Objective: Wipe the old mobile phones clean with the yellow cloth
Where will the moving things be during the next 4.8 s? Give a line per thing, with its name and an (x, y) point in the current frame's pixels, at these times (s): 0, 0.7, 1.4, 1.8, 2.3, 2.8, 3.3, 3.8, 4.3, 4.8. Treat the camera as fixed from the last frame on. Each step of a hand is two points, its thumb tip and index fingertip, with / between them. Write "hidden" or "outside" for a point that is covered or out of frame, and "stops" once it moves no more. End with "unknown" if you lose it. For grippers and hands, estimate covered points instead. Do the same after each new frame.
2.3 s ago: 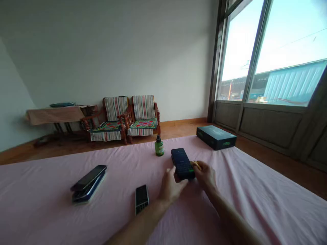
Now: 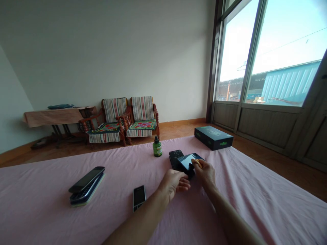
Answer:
yellow cloth: (195, 161) (198, 161) (193, 163) (193, 163) (194, 163) (192, 161) (197, 161) (160, 187) (141, 196) (139, 196)
silver and black keypad phone: (139, 199) (139, 199) (139, 199) (139, 199) (139, 199) (139, 199) (139, 199) (139, 199) (133, 208) (133, 211)
dark blue smartphone: (190, 162) (193, 160) (188, 169) (188, 170) hidden hidden hidden hidden hidden hidden
black smartphone: (177, 159) (178, 157) (179, 158) (179, 162) (180, 162) (181, 163) stops
left hand: (184, 167)/(184, 167) (190, 160)/(188, 155) (184, 168)/(174, 162) (183, 169)/(176, 161) unknown
right hand: (193, 160)/(193, 165) (196, 159)/(194, 163) (192, 162)/(190, 167) (192, 162)/(190, 163) (192, 162)/(190, 165) (191, 160)/(188, 162) (195, 159)/(194, 160) (162, 187)/(154, 186) (146, 199)/(139, 208) (144, 199)/(135, 209)

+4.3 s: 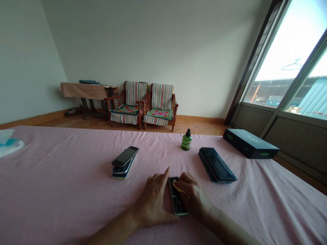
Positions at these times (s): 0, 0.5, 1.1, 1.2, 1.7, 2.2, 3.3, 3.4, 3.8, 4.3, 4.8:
yellow cloth: (177, 185) (176, 185) (177, 209) (178, 205) (187, 199) (185, 203) (190, 207) (186, 209) (191, 201) (192, 202) (193, 204)
right hand: (182, 189)/(176, 196) (181, 189)/(173, 195) (182, 205)/(173, 214) (181, 202)/(173, 212) (191, 205)/(179, 208) (189, 204)/(178, 208) (191, 207)/(184, 217) (188, 208)/(181, 217) (191, 201)/(183, 205) (192, 202)/(186, 211) (195, 205)/(186, 213)

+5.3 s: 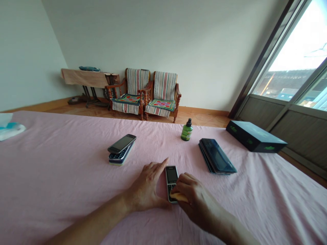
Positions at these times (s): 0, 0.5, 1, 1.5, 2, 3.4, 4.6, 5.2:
yellow cloth: (178, 197) (187, 199) (184, 195) (182, 201) (177, 197) (177, 207) (194, 196) (189, 192)
left hand: (171, 207)/(170, 159) (173, 208)/(170, 159) (172, 208)/(170, 159) (172, 207)/(171, 160) (171, 208)/(171, 159) (170, 209)/(174, 168) (176, 209)/(174, 171) (175, 216)/(172, 167)
right hand: (178, 195)/(174, 201) (184, 198)/(179, 206) (183, 195)/(179, 204) (179, 198)/(173, 206) (176, 194)/(168, 201) (178, 204)/(171, 214) (195, 197)/(188, 202) (187, 194)/(184, 197)

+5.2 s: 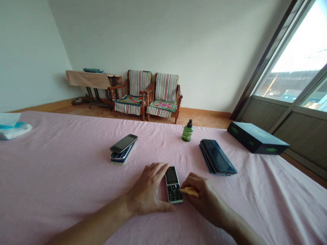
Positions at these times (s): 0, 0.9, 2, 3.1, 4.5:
yellow cloth: (189, 191) (186, 198) (178, 185) (173, 187) (182, 185)
right hand: (186, 193)/(184, 196) (188, 200)/(179, 202) (178, 185)/(174, 190) (175, 187)/(172, 194) (185, 190)/(179, 193)

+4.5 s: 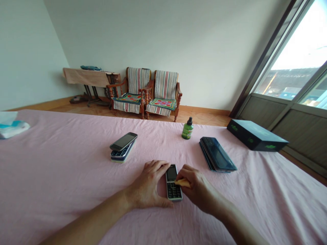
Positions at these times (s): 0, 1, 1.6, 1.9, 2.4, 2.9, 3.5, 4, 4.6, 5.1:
yellow cloth: (182, 182) (179, 173) (182, 174) (174, 172) (172, 181) (178, 170) (177, 165) (171, 165) (173, 167) (188, 205)
left hand: (176, 208)/(175, 167) (175, 207)/(172, 160) (174, 207)/(170, 155) (174, 208)/(168, 153) (174, 207)/(171, 164) (175, 210)/(174, 173) (175, 206)/(175, 191) (177, 204)/(177, 191) (175, 204)/(176, 192) (176, 204)/(178, 190)
right hand: (185, 188)/(180, 190) (177, 173)/(175, 177) (181, 173)/(177, 176) (173, 172)/(170, 176) (172, 180)/(166, 184) (178, 170)/(174, 173) (177, 167)/(172, 171) (172, 166)/(168, 171) (174, 167)/(169, 170) (183, 204)/(181, 213)

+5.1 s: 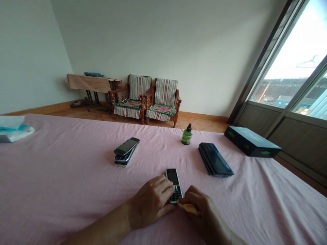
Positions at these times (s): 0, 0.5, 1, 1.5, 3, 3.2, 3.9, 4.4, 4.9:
yellow cloth: (189, 208) (186, 177) (191, 173) (192, 172) (168, 196) (179, 183) (188, 172) (190, 173) (191, 169)
silver and black keypad phone: (174, 186) (176, 186) (176, 179) (172, 177) (174, 176) stops
left hand: (177, 206)/(179, 193) (176, 206)/(179, 195) (172, 200)/(181, 177) (165, 184)/(174, 179) (161, 189)/(172, 172) (164, 186)/(173, 175) (165, 185)/(172, 183) (166, 183)/(174, 178) (166, 183)/(174, 179)
right hand: (184, 207)/(182, 215) (174, 178)/(181, 185) (184, 173)/(181, 177) (184, 169)/(184, 173) (166, 192)/(159, 193) (177, 181)/(171, 180) (184, 170)/(181, 171) (188, 172)/(189, 180) (188, 169)/(185, 174)

